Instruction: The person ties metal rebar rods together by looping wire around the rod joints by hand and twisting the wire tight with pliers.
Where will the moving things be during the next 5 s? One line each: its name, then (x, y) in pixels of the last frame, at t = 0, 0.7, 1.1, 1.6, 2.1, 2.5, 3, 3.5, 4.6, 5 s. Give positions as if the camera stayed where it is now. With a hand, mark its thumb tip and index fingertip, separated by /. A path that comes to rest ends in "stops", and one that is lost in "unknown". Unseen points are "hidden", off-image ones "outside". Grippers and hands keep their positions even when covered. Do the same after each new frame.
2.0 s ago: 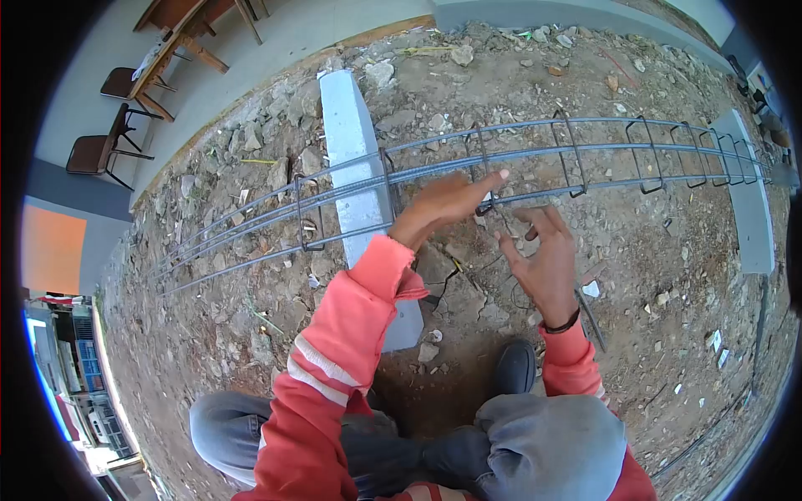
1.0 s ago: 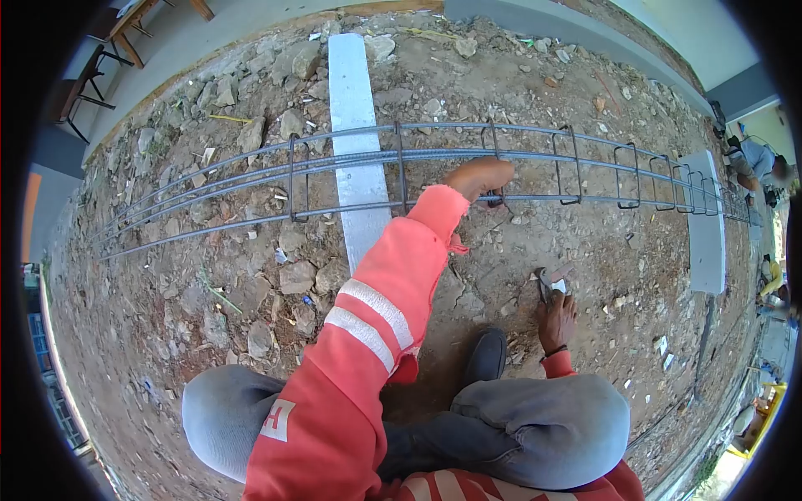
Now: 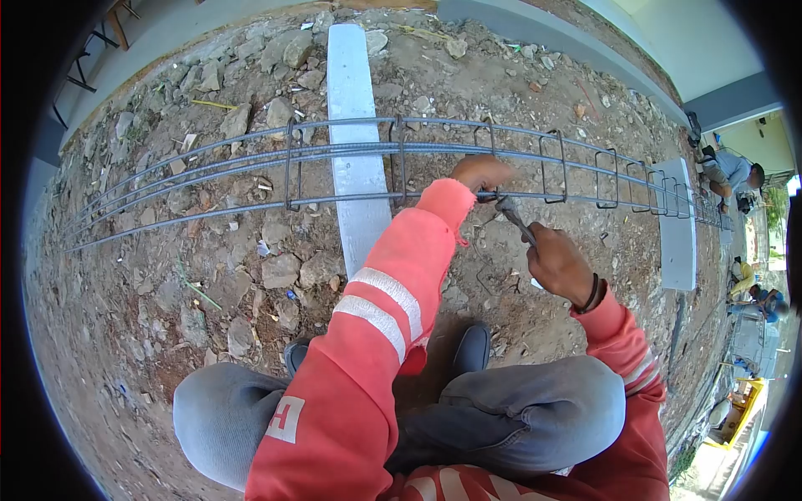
long-handled steel pliers: (523, 227) (492, 249) (500, 243) (499, 266) (519, 251) (511, 245) (530, 236) (541, 236) (483, 251) (495, 261)
left hand: (505, 176)/(494, 185) (489, 176)/(482, 190) (494, 177)/(481, 183) (503, 176)/(484, 177) (521, 173)/(492, 180) (506, 179)/(495, 182) (506, 177)/(493, 179) (502, 181)/(493, 180) (490, 181)/(475, 187) (483, 183)/(472, 188)
right hand: (530, 250)/(533, 241) (470, 265)/(476, 264) (495, 280)/(493, 274) (488, 305)/(478, 280) (539, 288)/(526, 257) (519, 280)/(517, 250) (552, 271)/(549, 234) (559, 260)/(562, 246) (472, 271)/(487, 273) (493, 298)/(480, 285)

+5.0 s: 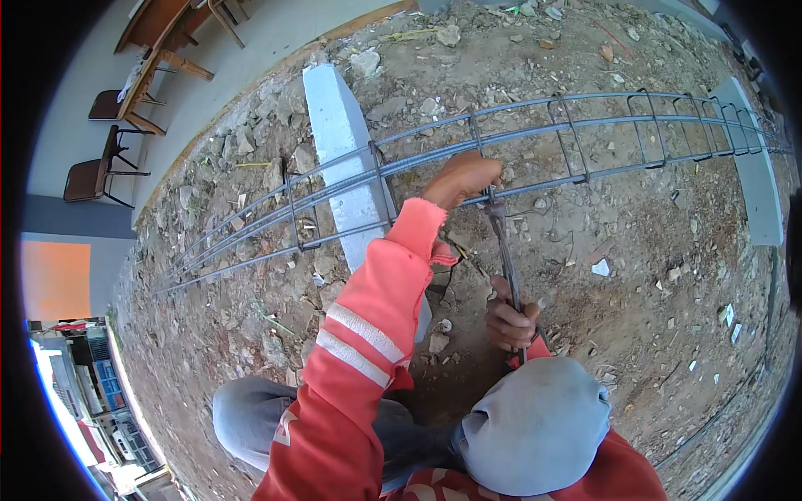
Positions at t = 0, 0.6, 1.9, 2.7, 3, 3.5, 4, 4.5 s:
long-handled steel pliers: (508, 266) (520, 257) (520, 264) (529, 303) (553, 273) (551, 287) stops
thin tie wire: hidden hidden hidden (466, 261) (442, 338) (343, 226) (276, 269) (358, 229)
left hand: (492, 176)/(487, 183) (498, 174)/(497, 182) (506, 170)/(501, 188) (498, 267)/(502, 246) (453, 343)/(447, 350) (310, 157)/(349, 219) (214, 214)/(231, 216) (332, 208)/(360, 197)
right hand: (504, 309)/(495, 295) (510, 300)/(526, 302) (538, 320)/(504, 310) (563, 361)/(495, 317) (555, 320)/(541, 274) (345, 271)/(347, 184) (309, 246)/(326, 287) (383, 300)/(385, 255)

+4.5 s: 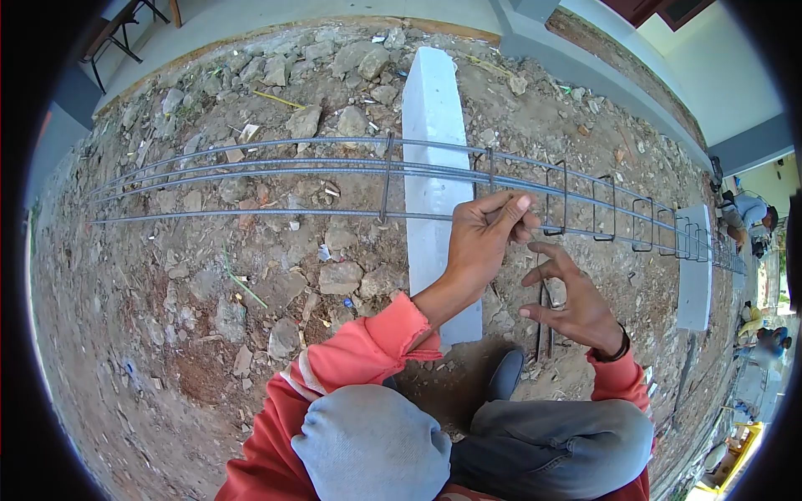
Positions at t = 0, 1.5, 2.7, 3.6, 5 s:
thin tie wire: (531, 225) (538, 249) (504, 261) (499, 215) (502, 239)
left hand: (524, 199)/(535, 200) (524, 237)/(527, 227) (495, 225)/(482, 204) (492, 224)/(488, 218) (498, 229)/(489, 220)
right hand: (528, 290)/(529, 253) (549, 252)/(536, 266) (495, 238)/(482, 244) (522, 214)/(518, 209) (510, 260)/(514, 239)

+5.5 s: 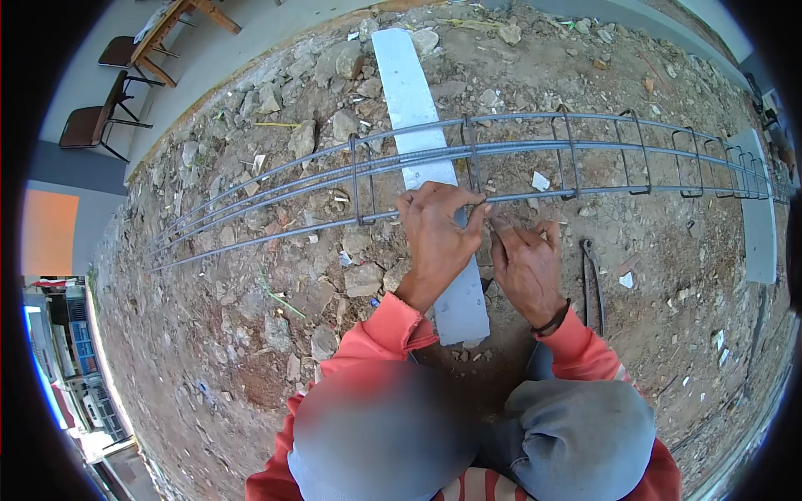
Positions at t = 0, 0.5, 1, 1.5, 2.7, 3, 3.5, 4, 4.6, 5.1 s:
long-handled steel pliers: (591, 282) (591, 282) (591, 282) (591, 282) (586, 271) (590, 275) (571, 253) (502, 191) (510, 218) (508, 244)
thin tie wire: (494, 220) (475, 212) (492, 203) (495, 229) hidden hidden hidden hidden (472, 281) (481, 276)
left hand: (483, 209)/(478, 199) (472, 227)/(476, 205) (479, 206)/(456, 169) (476, 168)/(464, 134) (480, 210)/(470, 132) (479, 208)/(468, 137) (478, 208)/(463, 139) (479, 208)/(464, 137) (479, 205)/(464, 135) (477, 206)/(471, 136)
right hand: (498, 238)/(495, 226) (482, 201)/(487, 202) (505, 185)/(515, 189) (502, 231)/(499, 249) (577, 285)/(591, 271) (585, 291)/(595, 287) (603, 274)/(605, 260) (548, 198)/(541, 170) (541, 214)/(542, 199) (531, 265)/(530, 251)

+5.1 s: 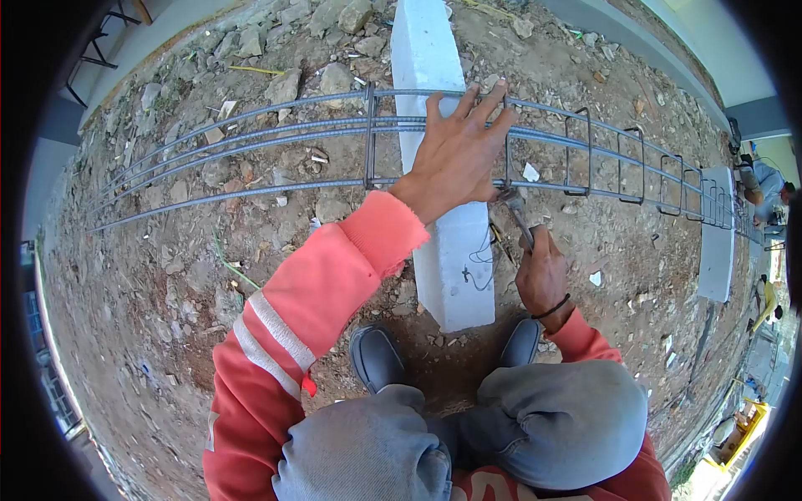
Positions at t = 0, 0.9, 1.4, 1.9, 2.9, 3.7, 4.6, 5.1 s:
long-handled steel pliers: (525, 232) (531, 249) (540, 261) (539, 237) (514, 234) (509, 238) (505, 235) (521, 253)
thin tie wire: (480, 261) hidden hidden hidden (502, 239) hidden hidden (507, 241)
left hand: (493, 188)/(508, 115) (491, 190)/(502, 113) (490, 187)/(498, 113) (488, 183)/(500, 113) (481, 189)/(510, 119) (532, 156)/(493, 134) (546, 137)/(486, 115) (552, 131)/(488, 114)
right hand: (532, 254)/(534, 240) (531, 278)/(525, 261) (540, 296)/(536, 267) (552, 279)/(555, 264) (531, 270)/(531, 256) (525, 267)/(526, 254) (512, 255)/(517, 244) (526, 296)/(526, 300)

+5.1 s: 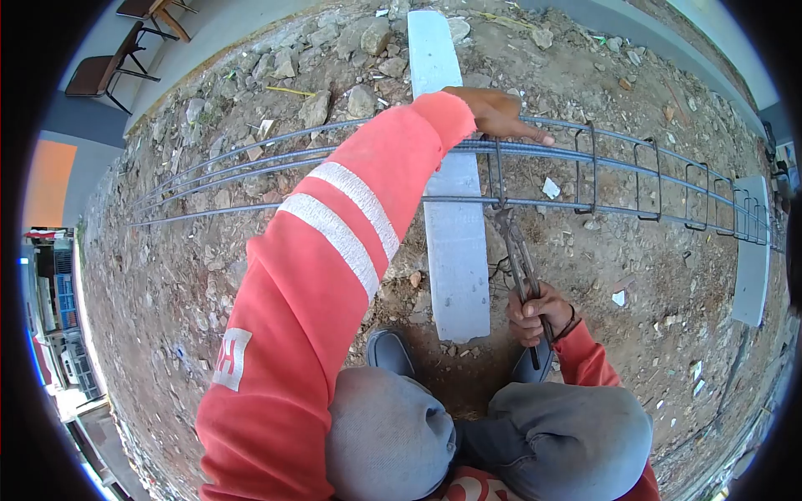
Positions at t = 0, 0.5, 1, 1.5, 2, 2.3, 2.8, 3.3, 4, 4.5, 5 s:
long-handled steel pliers: (521, 269) (548, 259) (513, 272) (530, 262) (525, 265) (530, 282) (584, 289) (544, 272) (535, 287) stops
thin tie wire: (504, 257) (520, 264) (536, 272) hidden hidden hidden (567, 246) (541, 241) (505, 176) (563, 240) (643, 253)
left hand: (552, 145)/(490, 132) (555, 135)/(495, 129) (556, 136)/(493, 131) (554, 138)/(500, 134) (553, 137)/(493, 125) (551, 136)/(494, 126) (579, 234)/(568, 219) (550, 231)/(533, 241) (509, 164)/(498, 170) (557, 221)/(545, 227) (667, 234)/(661, 240)
right hand: (519, 311)/(521, 316) (560, 305)/(575, 281) (526, 334)/(517, 339) (526, 303)/(539, 309) (528, 318)/(528, 303) (556, 329)/(515, 311) (573, 362)/(525, 314) (540, 307)/(550, 274) (573, 196)/(566, 176) (572, 297)/(583, 256) (628, 283)/(614, 269)

